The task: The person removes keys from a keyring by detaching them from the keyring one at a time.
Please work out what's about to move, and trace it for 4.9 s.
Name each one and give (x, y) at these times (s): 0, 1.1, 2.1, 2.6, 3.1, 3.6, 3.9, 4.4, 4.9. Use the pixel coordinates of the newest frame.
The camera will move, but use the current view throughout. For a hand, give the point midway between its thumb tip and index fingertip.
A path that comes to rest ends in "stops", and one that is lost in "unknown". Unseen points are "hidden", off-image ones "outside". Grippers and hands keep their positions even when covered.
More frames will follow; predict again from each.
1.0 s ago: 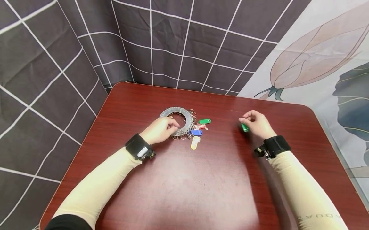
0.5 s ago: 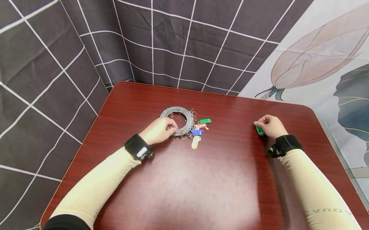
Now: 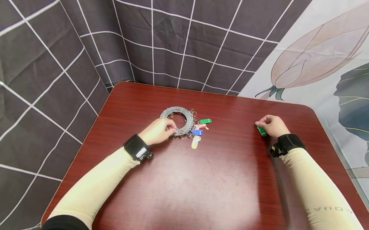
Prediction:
key with yellow tag: (196, 142) (196, 142) (195, 144) (201, 147) (204, 147) hidden hidden hidden hidden
left hand: (177, 131) (184, 130) (189, 133) (188, 133) (188, 133) (195, 130) (196, 133) (196, 132) (196, 129)
right hand: (263, 124) (229, 125) (196, 140) (199, 139) (202, 139) (203, 139) (204, 136) (201, 131) (199, 130)

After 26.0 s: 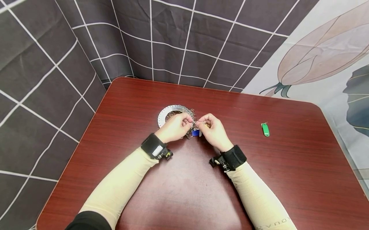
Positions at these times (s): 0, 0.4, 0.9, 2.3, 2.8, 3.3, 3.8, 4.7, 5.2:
key with yellow tag: (206, 124) (207, 124) (206, 125) (205, 127) (204, 130) (202, 135) (202, 138) (207, 135) (224, 131)
right hand: (200, 124) (201, 122) (199, 125) (198, 126) (198, 128) (197, 128) (197, 131) (203, 126) (221, 123)

